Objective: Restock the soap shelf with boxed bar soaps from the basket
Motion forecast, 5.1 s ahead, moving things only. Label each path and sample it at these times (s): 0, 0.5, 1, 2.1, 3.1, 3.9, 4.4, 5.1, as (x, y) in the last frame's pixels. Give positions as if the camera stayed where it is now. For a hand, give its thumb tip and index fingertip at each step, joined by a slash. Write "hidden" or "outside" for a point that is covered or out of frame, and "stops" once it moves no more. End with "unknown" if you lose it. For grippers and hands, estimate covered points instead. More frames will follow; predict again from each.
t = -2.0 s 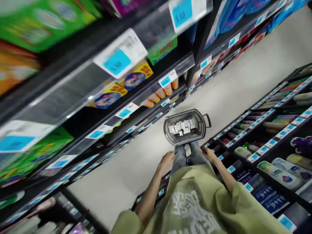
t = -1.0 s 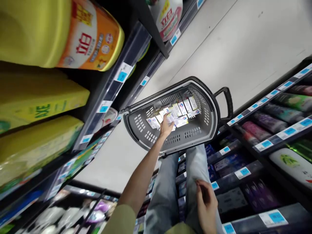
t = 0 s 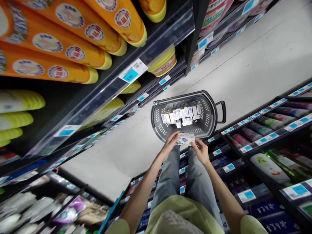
white and green Safeguard soap box: (186, 139) (186, 138) (191, 138) (195, 135) (220, 170) hidden hidden hidden
left hand: (179, 135)/(181, 132) (180, 134)/(181, 131) (181, 133)/(183, 130) (184, 118)/(184, 107) (181, 161)/(181, 144) unknown
right hand: (192, 142)/(192, 138) (193, 139)/(191, 140) (197, 138)/(195, 138) (200, 134)/(197, 135) (230, 169)/(222, 162) unknown

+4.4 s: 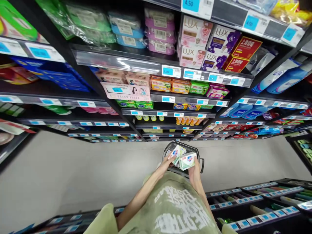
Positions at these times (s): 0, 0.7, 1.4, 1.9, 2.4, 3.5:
white and green Safeguard soap box: (188, 161) (179, 152) (178, 151) (179, 153) (198, 155) (208, 160)
white and green Safeguard soap box: (175, 155) (154, 146) (157, 147) (158, 149) (159, 153) (160, 157)
right hand: (195, 156)/(190, 156) (185, 152)/(183, 150) (184, 151)/(184, 151) (185, 153)/(185, 153) (196, 149)/(195, 146) (201, 153)/(203, 151)

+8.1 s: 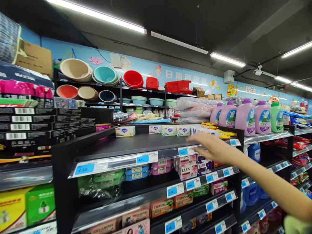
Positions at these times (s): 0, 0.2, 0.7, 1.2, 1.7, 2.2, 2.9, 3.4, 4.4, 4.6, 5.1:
right hand: (196, 151)/(193, 142) (240, 199)/(233, 191) unknown

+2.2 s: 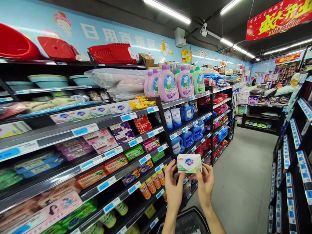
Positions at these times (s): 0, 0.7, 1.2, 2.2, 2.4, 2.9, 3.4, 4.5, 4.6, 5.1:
white and green Safeguard soap box: (189, 163) (178, 169) (180, 168) (178, 166) (177, 167) (190, 169) (195, 163) (190, 167) stops
left hand: (182, 172)/(177, 163) (184, 177)/(170, 160) (185, 176)/(172, 158) (183, 173)/(170, 156) (184, 172)/(170, 156) (186, 172)/(184, 159) (186, 170)/(177, 154) (182, 166)/(179, 159) (181, 168)/(178, 159) (175, 165)/(181, 162)
right hand: (198, 169)/(202, 166) (184, 176)/(188, 164) (186, 174)/(190, 163) (184, 173)/(187, 162) (184, 173)/(188, 162) (196, 173)/(190, 157) (206, 161)/(187, 157) (202, 163)/(186, 161) (199, 167)/(185, 162) (183, 173)/(193, 172)

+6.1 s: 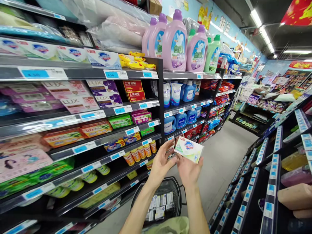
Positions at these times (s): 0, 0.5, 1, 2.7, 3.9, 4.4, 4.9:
white and green Safeguard soap box: (189, 149) (180, 152) (175, 151) (8, 38) hidden (37, 46) outside
left hand: (176, 156)/(173, 141) (173, 159)/(169, 140) (167, 151)/(165, 146) outside unknown
right hand: (200, 154)/(186, 143) (194, 154)/(174, 147) (184, 147)/(165, 151) unknown

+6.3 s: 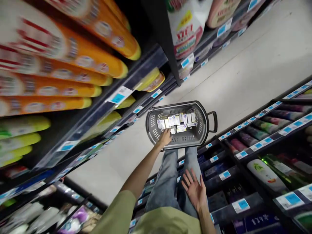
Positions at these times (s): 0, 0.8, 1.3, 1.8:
left hand: (172, 136)/(172, 129) (190, 123)/(192, 112) stops
right hand: (200, 174)/(191, 169) (207, 169)/(197, 166) (207, 168)/(197, 164) (205, 167)/(196, 163)

